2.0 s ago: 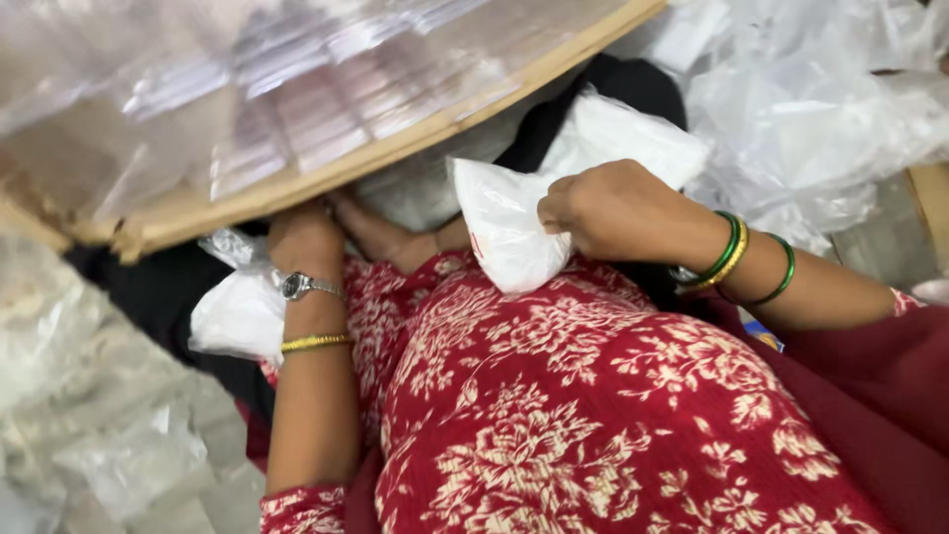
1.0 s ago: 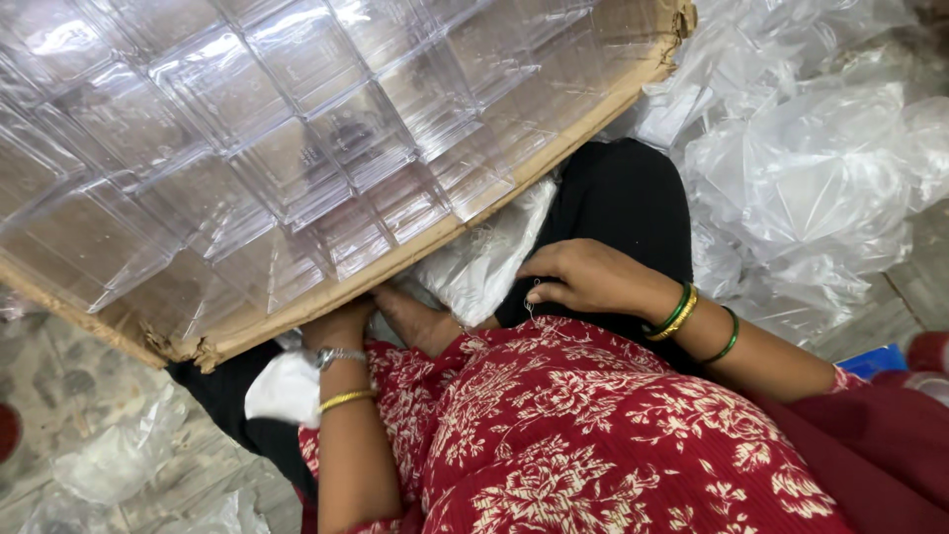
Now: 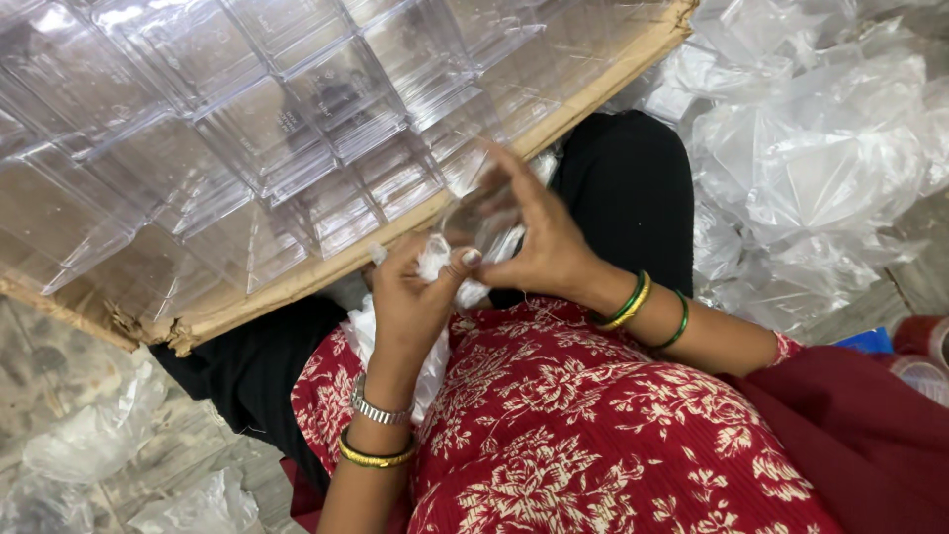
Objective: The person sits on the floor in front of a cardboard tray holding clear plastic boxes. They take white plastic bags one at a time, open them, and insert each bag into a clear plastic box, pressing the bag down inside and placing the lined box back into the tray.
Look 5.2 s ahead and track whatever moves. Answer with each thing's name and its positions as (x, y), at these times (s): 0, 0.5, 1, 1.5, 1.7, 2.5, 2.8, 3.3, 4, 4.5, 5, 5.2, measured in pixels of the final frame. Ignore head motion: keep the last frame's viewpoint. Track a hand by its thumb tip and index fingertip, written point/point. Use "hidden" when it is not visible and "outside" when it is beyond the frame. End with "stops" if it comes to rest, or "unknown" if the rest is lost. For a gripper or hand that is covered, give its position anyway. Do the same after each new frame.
bunch of thin white plastic bags: (415, 338) (388, 332) (395, 346) (394, 361) (394, 361) (395, 335) (389, 352) (446, 353) (438, 305) (436, 262) (446, 322) (472, 322)
clear plastic box: (479, 212) (444, 168) (403, 270) (402, 282) (400, 285) hidden hidden hidden hidden hidden hidden hidden
translucent plastic bag: hidden hidden hidden hidden hidden hidden hidden (478, 328) (487, 264) (473, 221) (544, 297) (584, 278)
left hand: (469, 256)/(460, 247) (398, 241)/(387, 224) (389, 279)/(372, 229) (400, 303)/(384, 243) (399, 304)/(383, 245) (327, 290)/(302, 243) (349, 307)/(304, 274) (415, 314)/(394, 302) (384, 234)/(389, 227) (388, 173)/(383, 170) (443, 223)/(447, 230) (453, 239)/(446, 233)
right hand: (470, 271)/(491, 137) (430, 190)/(451, 82) (438, 305)/(413, 178) (439, 347)/(397, 223) (438, 356)/(394, 221) (397, 300)/(401, 284) (409, 287)/(403, 279) (467, 254)/(466, 243) (525, 135)/(525, 148) (474, 134)/(466, 121) (528, 234)/(503, 218) (619, 194)/(602, 201)

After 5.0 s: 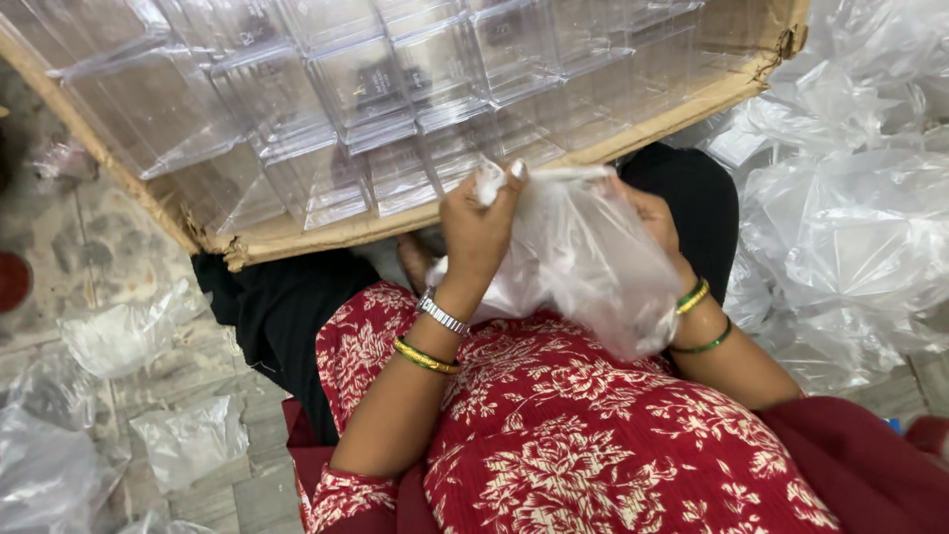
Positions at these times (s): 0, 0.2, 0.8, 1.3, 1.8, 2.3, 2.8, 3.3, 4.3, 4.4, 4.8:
bunch of thin white plastic bags: (501, 267) (521, 278) (312, 274) (267, 238) (256, 234) (290, 230) (423, 250) (495, 329) (481, 291) (498, 290) (496, 244)
translucent plastic bag: (601, 260) (633, 264) (854, 132) hidden hidden hidden hidden hidden hidden hidden hidden
clear plastic box: hidden hidden hidden hidden (127, 98) (431, 107) (489, 147) (481, 193) hidden hidden hidden
translucent plastic bag: hidden hidden hidden hidden hidden hidden hidden (523, 339) (518, 275) (549, 254) (521, 172)
left hand: (523, 172)/(522, 182) (524, 193)/(517, 189) (234, 195)/(198, 202) (233, 147)/(101, 137) (217, 133)/(81, 131) (409, 196)/(354, 103) (452, 211)/(391, 107) (481, 220)/(443, 171) (507, 239)/(511, 238) (504, 230)/(506, 229) (487, 134)/(479, 130)
right hand: (600, 196)/(578, 179) (684, 188)/(667, 192) (862, 164)/(901, 140) unknown

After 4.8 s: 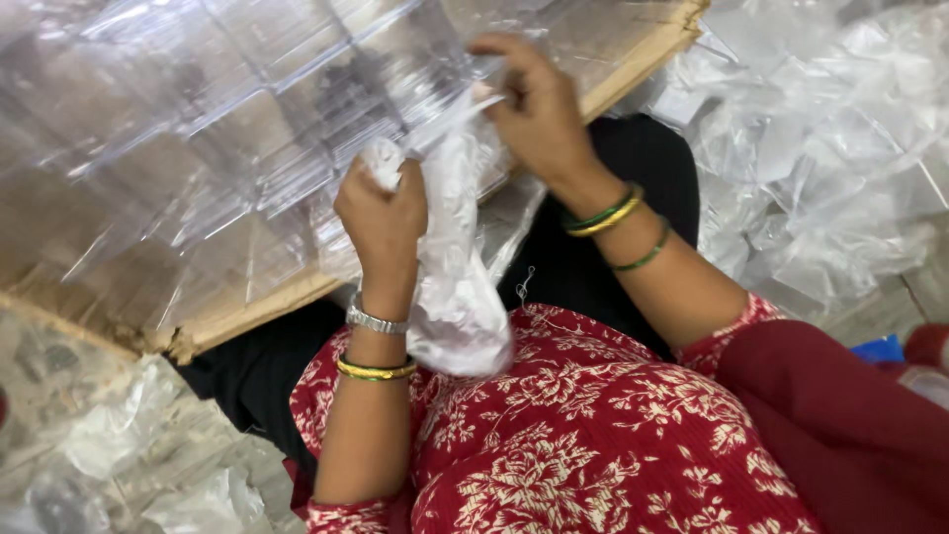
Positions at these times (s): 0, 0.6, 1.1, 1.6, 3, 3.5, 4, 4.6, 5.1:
bunch of thin white plastic bags: (445, 282) (499, 298) (466, 314) (351, 293) (365, 254) (358, 260) (446, 254) (430, 276) (438, 268)
translucent plastic bag: (452, 200) (466, 183) (567, 334) (835, 148) hidden hidden hidden hidden hidden
clear plastic box half: hidden hidden hidden hidden hidden hidden (597, 177) (427, 186) (427, 175)
left hand: (406, 168)/(396, 165) (450, 205)/(448, 183) (463, 226)/(460, 227) (423, 209)/(417, 194) (436, 193)/(421, 185) (433, 202)/(422, 188) (524, 218)/(503, 199) (428, 214)/(419, 224) (434, 204)/(423, 216)
right hand: (484, 109)/(481, 73) (539, 156)/(516, 120) (566, 261)/(546, 259) (783, 167)/(863, 162) (610, 106)/(628, 62) unknown

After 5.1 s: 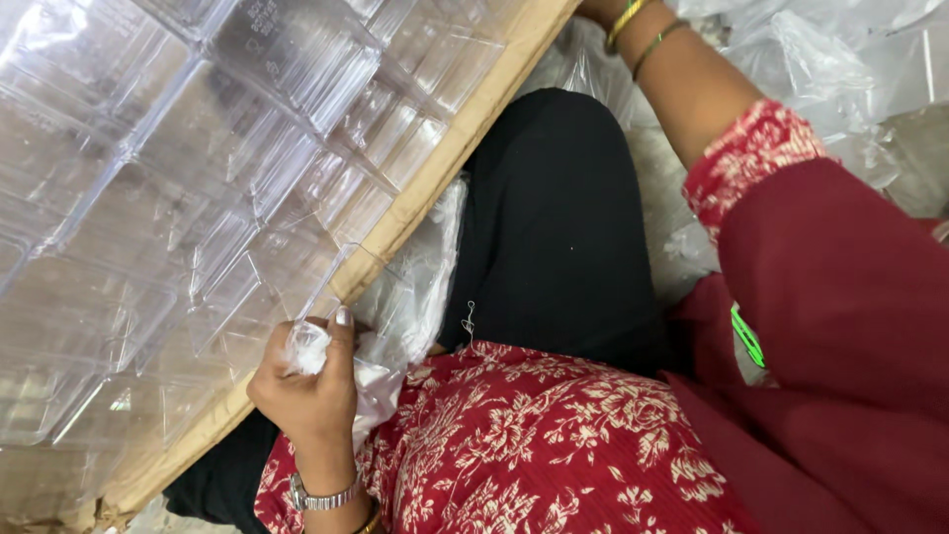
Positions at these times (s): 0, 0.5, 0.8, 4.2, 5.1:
bunch of thin white plastic bags: (363, 389) (361, 399) (363, 400) (350, 393) (315, 452)
clear plastic box half: (319, 282) (320, 292) (318, 293) (311, 298) (290, 396)
left hand: (338, 315)/(329, 332) (336, 322)/(328, 338) (337, 321)/(328, 341) (327, 321)/(318, 332) (251, 410)/(253, 427)

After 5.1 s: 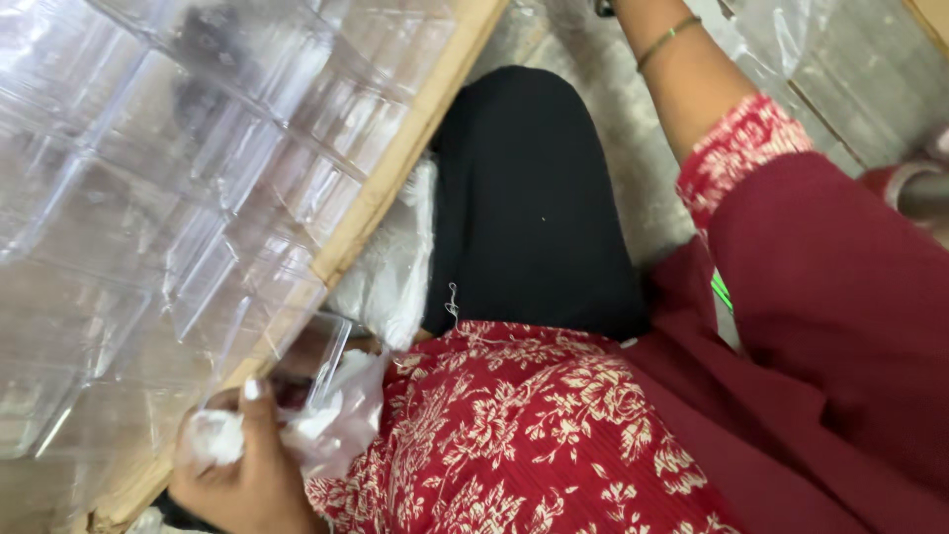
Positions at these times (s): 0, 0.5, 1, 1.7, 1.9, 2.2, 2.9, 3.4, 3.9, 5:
bunch of thin white plastic bags: (319, 423) (325, 376) (371, 414) (372, 487) (370, 483) (365, 491) (378, 491) (380, 466) (327, 475) outside
clear plastic box half: (289, 371) (256, 314) (314, 332) hidden hidden hidden (289, 410) (307, 369) (225, 422) (293, 489)
clear box in a translucent bag: hidden hidden (583, 30) (369, 448) (365, 450) (366, 459) (375, 458) (370, 455) hidden hidden
left hand: (252, 385)/(255, 402) (275, 348)/(227, 342) (310, 365)/(300, 337) (387, 454)/(312, 400) (369, 449)/(304, 394) (360, 462)/(302, 397) (370, 447)/(314, 398) (357, 418)/(307, 374) (248, 443)/(208, 429) (299, 500)/(295, 486)

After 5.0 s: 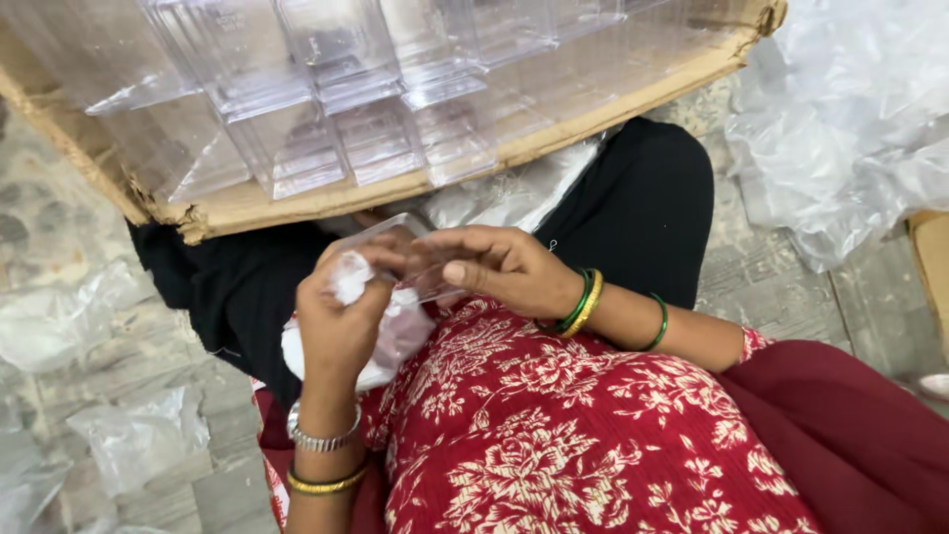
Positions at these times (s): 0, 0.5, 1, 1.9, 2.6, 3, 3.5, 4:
bunch of thin white plastic bags: (378, 329) (419, 320) (396, 277) (422, 318) (427, 320) (412, 300) (444, 303) (481, 300)
clear plastic box half: (397, 260) (523, 227) (583, 219) (553, 219) (521, 244) (537, 258) (556, 271) (520, 224)
left hand: (382, 281)/(396, 261) (437, 252)/(436, 224) (437, 213)/(435, 219) (454, 261)/(460, 246) (500, 270)/(492, 243) (502, 252)/(482, 233) (494, 236)/(495, 237) (484, 246)/(530, 213)
right hand: (452, 270)/(419, 242) (539, 249)/(522, 189) (601, 232)/(584, 180) (596, 235)/(553, 185) (538, 276)/(499, 217) (565, 248)/(550, 209) (578, 253)/(583, 201) (525, 231)/(539, 154)

